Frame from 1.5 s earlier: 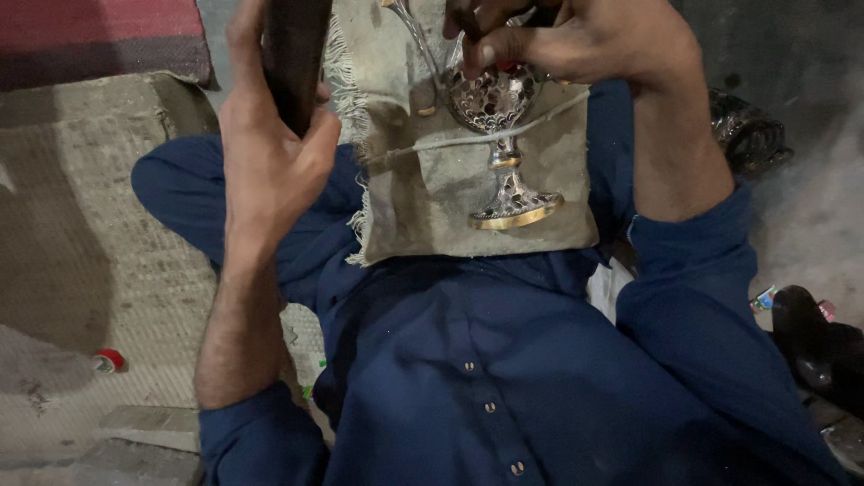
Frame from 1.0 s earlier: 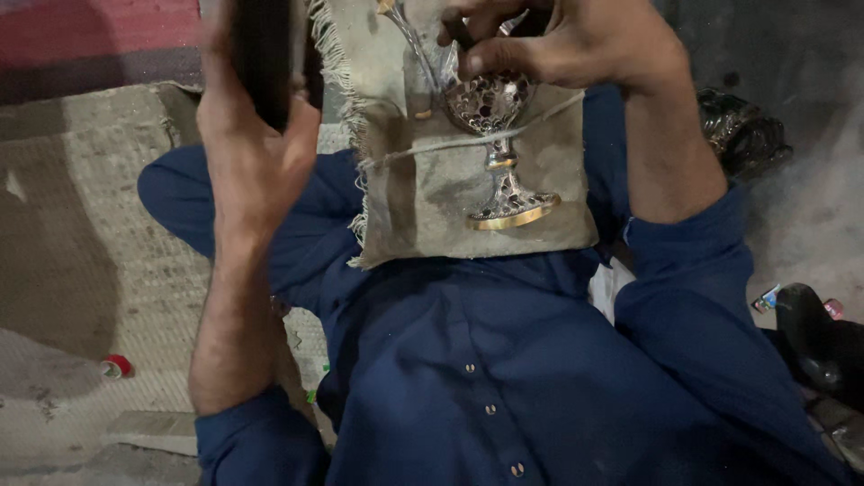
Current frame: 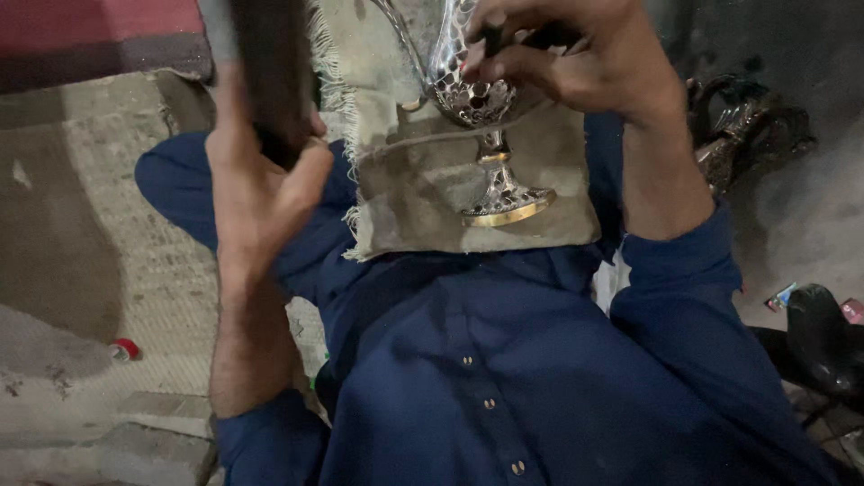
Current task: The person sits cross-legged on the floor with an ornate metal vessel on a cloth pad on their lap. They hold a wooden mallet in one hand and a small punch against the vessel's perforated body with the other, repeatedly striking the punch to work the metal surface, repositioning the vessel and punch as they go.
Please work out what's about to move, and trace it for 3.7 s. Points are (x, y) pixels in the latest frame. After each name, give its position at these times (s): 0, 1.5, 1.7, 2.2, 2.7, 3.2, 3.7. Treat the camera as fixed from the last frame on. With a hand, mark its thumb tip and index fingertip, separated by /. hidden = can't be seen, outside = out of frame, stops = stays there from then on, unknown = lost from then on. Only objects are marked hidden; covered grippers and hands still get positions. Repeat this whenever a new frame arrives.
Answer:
dark wooden mallet bar: (263, 61) (385, 60) (384, 55) (389, 47) (321, 47) (352, 35) (374, 30)
left hand: (315, 134)/(273, 79) (292, 126)/(289, 25) (292, 120)/(291, 29) (290, 118)/(292, 35) (293, 105)/(276, 9) (294, 106)/(288, 7) (287, 99)/(271, 15)

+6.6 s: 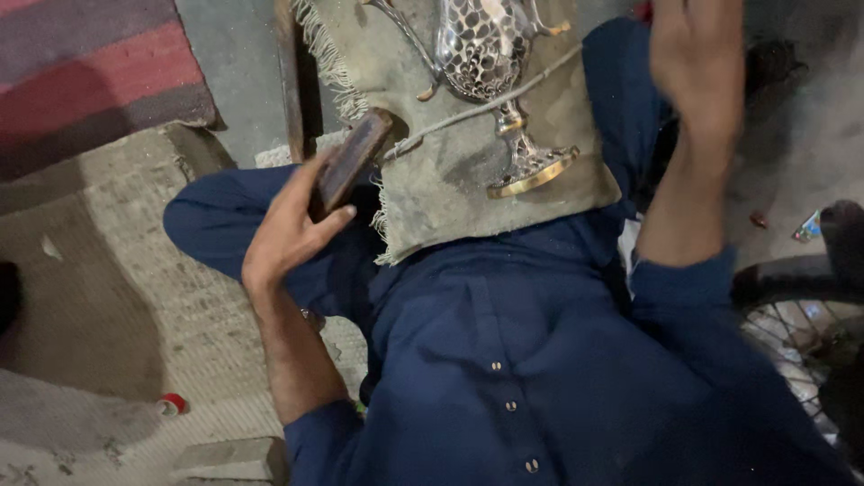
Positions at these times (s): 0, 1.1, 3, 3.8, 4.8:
dark wooden mallet bar: (351, 162) (335, 199) hidden hidden hidden
left hand: (345, 208)/(325, 147) outside (218, 90)/(240, 90) (240, 53)/(268, 72) (216, 42)/(252, 53)

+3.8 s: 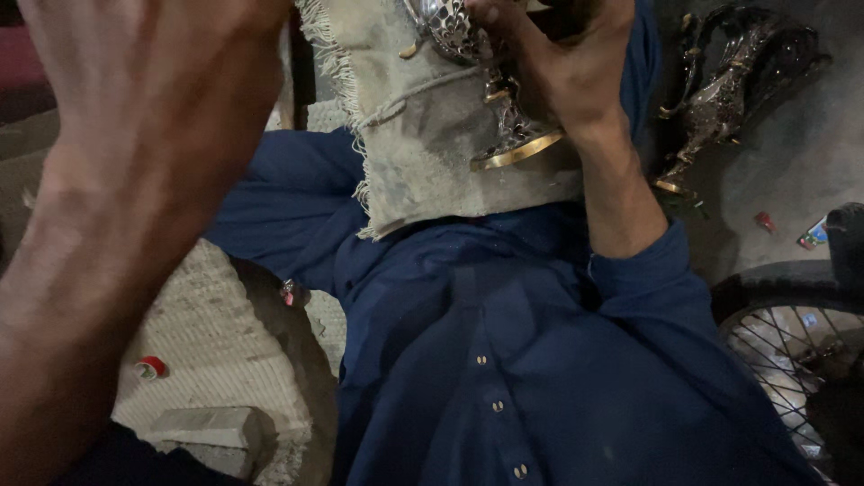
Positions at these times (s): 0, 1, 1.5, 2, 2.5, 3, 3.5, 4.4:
dark wooden mallet bar: hidden hidden outside outside outside outside (257, 12) (296, 88)
left hand: outside/(237, 14) outside outside/(232, 0) outside outside outside (251, 82)/outside (319, 159)/(266, 103)
right hand: (502, 2)/outside (493, 2)/outside (496, 3)/outside outside outside outside outside (456, 18)/(451, 22)

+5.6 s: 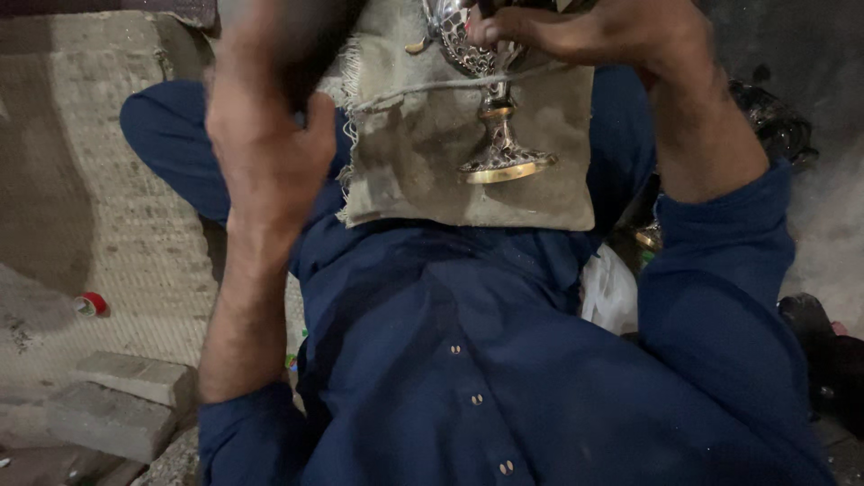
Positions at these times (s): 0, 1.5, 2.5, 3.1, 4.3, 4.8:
dark wooden mallet bar: (317, 38) (323, 16) outside (296, 28) (307, 33) (309, 15)
small metal punch: (486, 11) (484, 12) outside (478, 11) outside outside
left hand: (296, 96)/(282, 3) (289, 66)/outside (303, 59)/outside (306, 74)/outside (320, 91)/(287, 16) (297, 82)/outside
right hand: (492, 33)/(491, 23) (504, 43)/(493, 13) (502, 25)/(498, 6) (488, 36)/(484, 13) (494, 12)/(491, 8) (487, 29)/(493, 16)

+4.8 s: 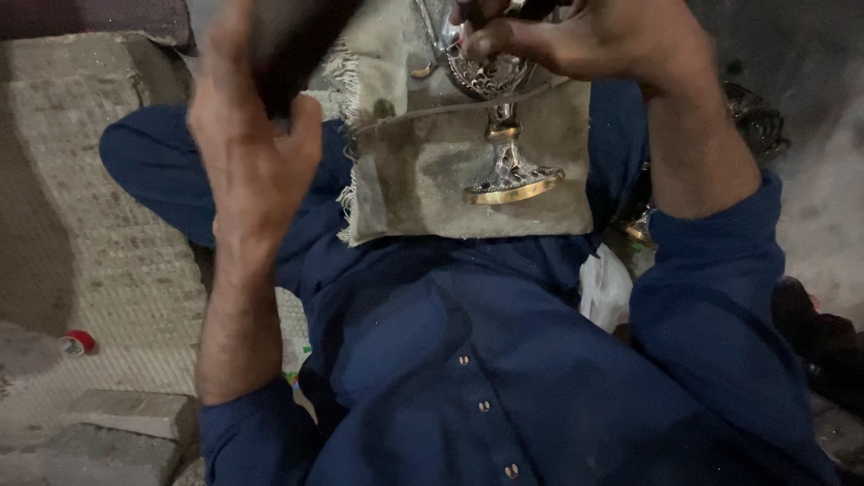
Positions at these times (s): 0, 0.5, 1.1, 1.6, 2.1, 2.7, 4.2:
dark wooden mallet bar: (297, 43) (263, 48) (254, 47) (285, 35) (343, 9) outside (128, 63)
small metal punch: (475, 16) (478, 4) (478, 12) (478, 7) outside outside hidden
left hand: (286, 110)/(268, 23) (275, 89)/(234, 11) (289, 87)/(246, 0) (279, 74)/outside (279, 51)/outside (284, 63)/outside (292, 82)/(207, 34)
right hand: (480, 48)/(485, 35) (506, 17)/(505, 18) (491, 43)/(494, 30) (498, 32)/(497, 14) (486, 25)/(500, 9) (483, 15)/outside outside

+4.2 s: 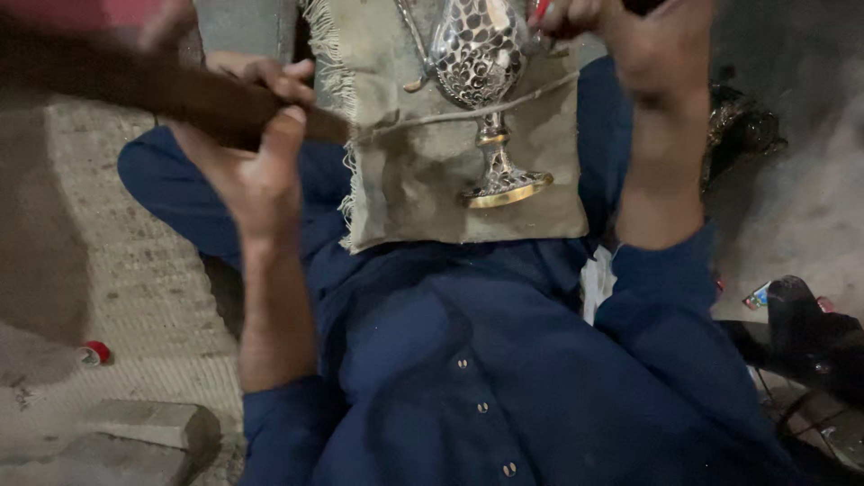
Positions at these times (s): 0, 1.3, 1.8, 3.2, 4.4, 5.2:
dark wooden mallet bar: (149, 84) outside (295, 44) (184, 49) (300, 27) outside
small metal punch: hidden (530, 40) hidden hidden outside outside
left hand: (296, 98)/(219, 57) (273, 26)/outside (272, 113)/(239, 34) (325, 106)/(292, 74) (316, 108)/(296, 53) (272, 2)/outside
right hand: outside/(571, 9) (515, 55)/(542, 29) (558, 56)/(568, 43) (531, 9)/(523, 29) (468, 14)/(482, 1) (461, 13)/outside

